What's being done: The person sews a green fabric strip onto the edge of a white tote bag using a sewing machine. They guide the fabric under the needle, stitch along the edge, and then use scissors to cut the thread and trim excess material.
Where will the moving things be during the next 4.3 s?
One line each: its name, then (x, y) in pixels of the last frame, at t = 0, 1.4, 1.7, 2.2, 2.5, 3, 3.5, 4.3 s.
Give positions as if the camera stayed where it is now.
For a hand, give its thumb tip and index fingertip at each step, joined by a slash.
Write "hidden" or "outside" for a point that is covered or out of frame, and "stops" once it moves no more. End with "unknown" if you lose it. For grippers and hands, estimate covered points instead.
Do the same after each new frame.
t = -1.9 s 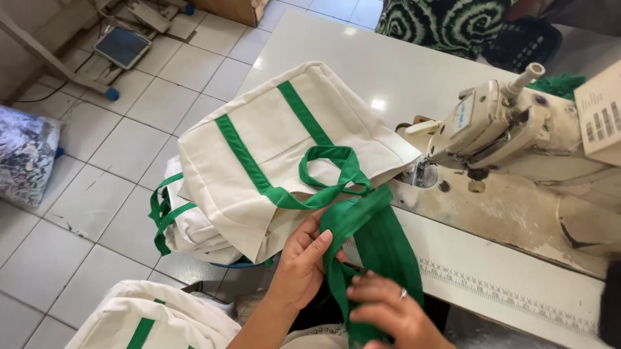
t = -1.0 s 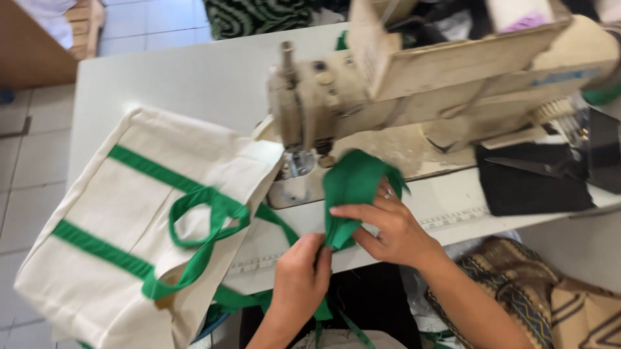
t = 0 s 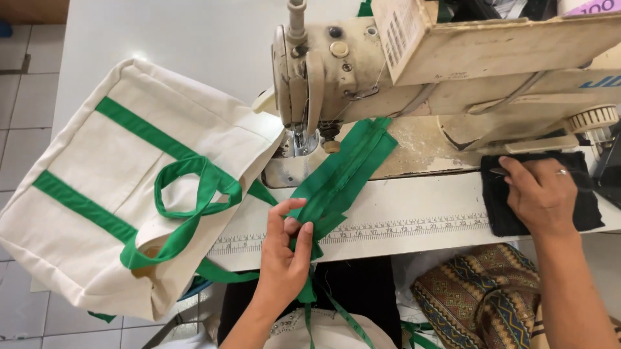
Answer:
white tote bag with green handles: (136, 189) (136, 189) (136, 189) (136, 189) (136, 189) (139, 190) (124, 213) (106, 225)
wide green zipper panel: (344, 174) (362, 188) (411, 234) (412, 166) (398, 175) stops
green fabric strip: (309, 276) (353, 279) (380, 312) (295, 285) (311, 282) (307, 265) (292, 228) (300, 243)
green fabric strip: hidden hidden hidden hidden hidden hidden (270, 280) (252, 297)
black metal scissors: (543, 176) (525, 189) (533, 190) stops
left hand: (306, 226)/(305, 204) (362, 291)/(361, 224) (376, 330)/(407, 264) (287, 273)/(295, 239) (308, 259)/(307, 244) (214, 237)/(206, 221) (177, 233)/(143, 195) (244, 229)/(228, 199)
right hand: (511, 172)/(502, 160) (494, 190)/(471, 172) (455, 283)/(446, 187) (418, 137)/(447, 108) (349, 277)/(343, 216) (301, 223)/(278, 220) (229, 174)/(218, 182) (245, 195)/(234, 192)

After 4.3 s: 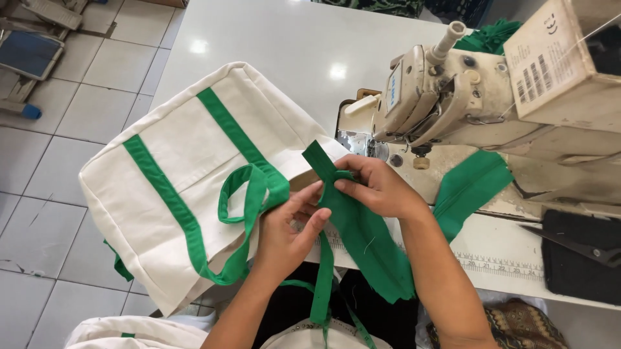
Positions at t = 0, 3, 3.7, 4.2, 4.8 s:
white tote bag with green handles: (204, 179) (218, 183) (199, 177) (211, 137) (210, 150)
green fabric strip: (324, 276) (468, 166) (454, 187) stops
left hand: (329, 213)/(319, 182) (476, 218)/(487, 198) (233, 222)/(251, 200) (292, 137)/(298, 112) (294, 188)/(297, 176)
right hand: (335, 182)/(325, 177) (503, 322)/(503, 309) (328, 186)/(315, 178) (319, 173)/(311, 161) (320, 171)/(316, 171)

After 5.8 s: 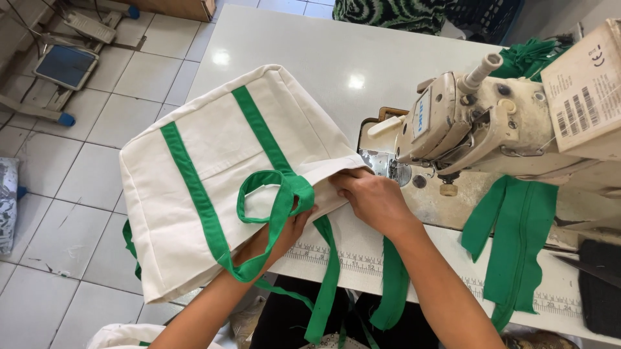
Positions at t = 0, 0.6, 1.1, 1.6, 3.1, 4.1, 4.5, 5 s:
white tote bag with green handles: (235, 176) (237, 178) (238, 174) (239, 176) (240, 176) (246, 162) (247, 221) (248, 204)
left hand: (290, 210)/(310, 201) (305, 210)/(315, 195) (315, 209)/(314, 190) (317, 203)/(318, 190) (304, 205)/(301, 190) (309, 207)/(338, 193) (336, 213)/(348, 187) (339, 216)/(349, 182)
right hand: (343, 192)/(335, 186) (343, 190)/(336, 188) (348, 191)/(344, 183) (342, 186)/(341, 180) (344, 183)/(342, 178) (360, 182)/(349, 177) (342, 198)/(341, 188) (352, 237)/(358, 208)

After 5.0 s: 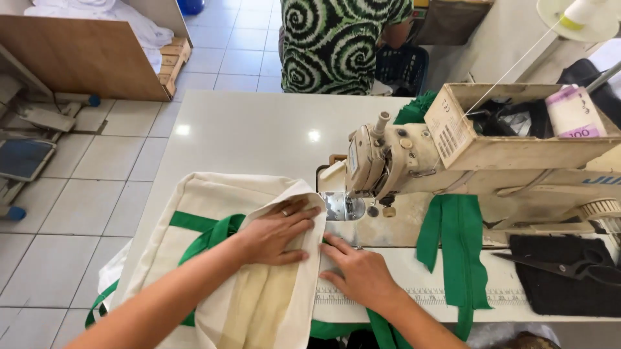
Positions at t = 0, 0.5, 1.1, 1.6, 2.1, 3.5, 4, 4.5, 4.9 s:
white tote bag with green handles: (223, 262) (240, 274) (245, 285) (245, 285) (246, 261) (246, 254) (242, 257) (238, 259) (235, 256)
green fabric strip: (383, 332) (368, 292) (348, 288) (315, 301) (307, 278) stops
black metal scissors: (561, 267) (561, 267) (561, 267) (561, 267) (561, 267) (520, 263) (374, 231) (366, 227) (359, 222)
left hand: (308, 257)/(312, 225) (320, 247)/(318, 221) (350, 266)/(349, 268) (308, 242)/(296, 250) (308, 219)/(314, 205) (312, 206)/(312, 208) stops
right hand: (322, 274)/(324, 246) (366, 255)/(335, 229) (379, 271)/(353, 212) (311, 287)/(306, 282) (320, 262)/(306, 255) (516, 262)/(515, 255) (345, 232)/(358, 236) (338, 223)/(356, 224) (330, 219)/(349, 224)

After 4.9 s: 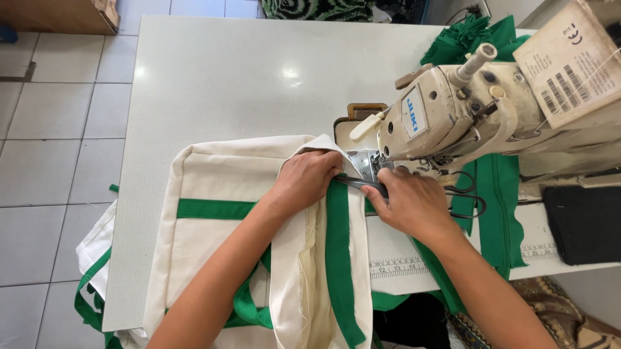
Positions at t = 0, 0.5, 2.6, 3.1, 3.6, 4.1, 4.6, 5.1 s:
white tote bag with green handles: (257, 242) (258, 241) (274, 222) (288, 218) (273, 225) (275, 232) (275, 245) (278, 232)
green fabric strip: (339, 257) (338, 253) (339, 222) (346, 234) (342, 240) (344, 247) stops
black metal scissors: (408, 192) (407, 190) hidden (560, 204) (564, 201) stops
left hand: (335, 170)/(336, 169) (337, 171)/(338, 168) (340, 176)/(335, 181) (338, 171)/(337, 176) (336, 171)/(333, 176) (340, 173)/(333, 174) (165, 150)/(173, 144) (340, 205)/(337, 190)

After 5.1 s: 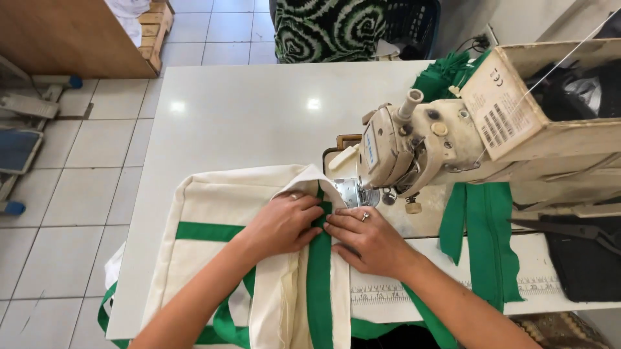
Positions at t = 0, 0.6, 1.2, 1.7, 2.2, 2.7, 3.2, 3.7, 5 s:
left hand: (319, 232)/(317, 218) (318, 231)/(322, 214) (316, 234)/(320, 213) (314, 236)/(317, 215) (312, 239)/(317, 216) (316, 236)/(325, 215) (317, 234)/(324, 217) (323, 230)/(328, 212) (328, 233)/(336, 213)
right hand: (332, 248)/(323, 230) (331, 244)/(322, 229) (332, 238)/(330, 230) (339, 225)/(327, 220) stops

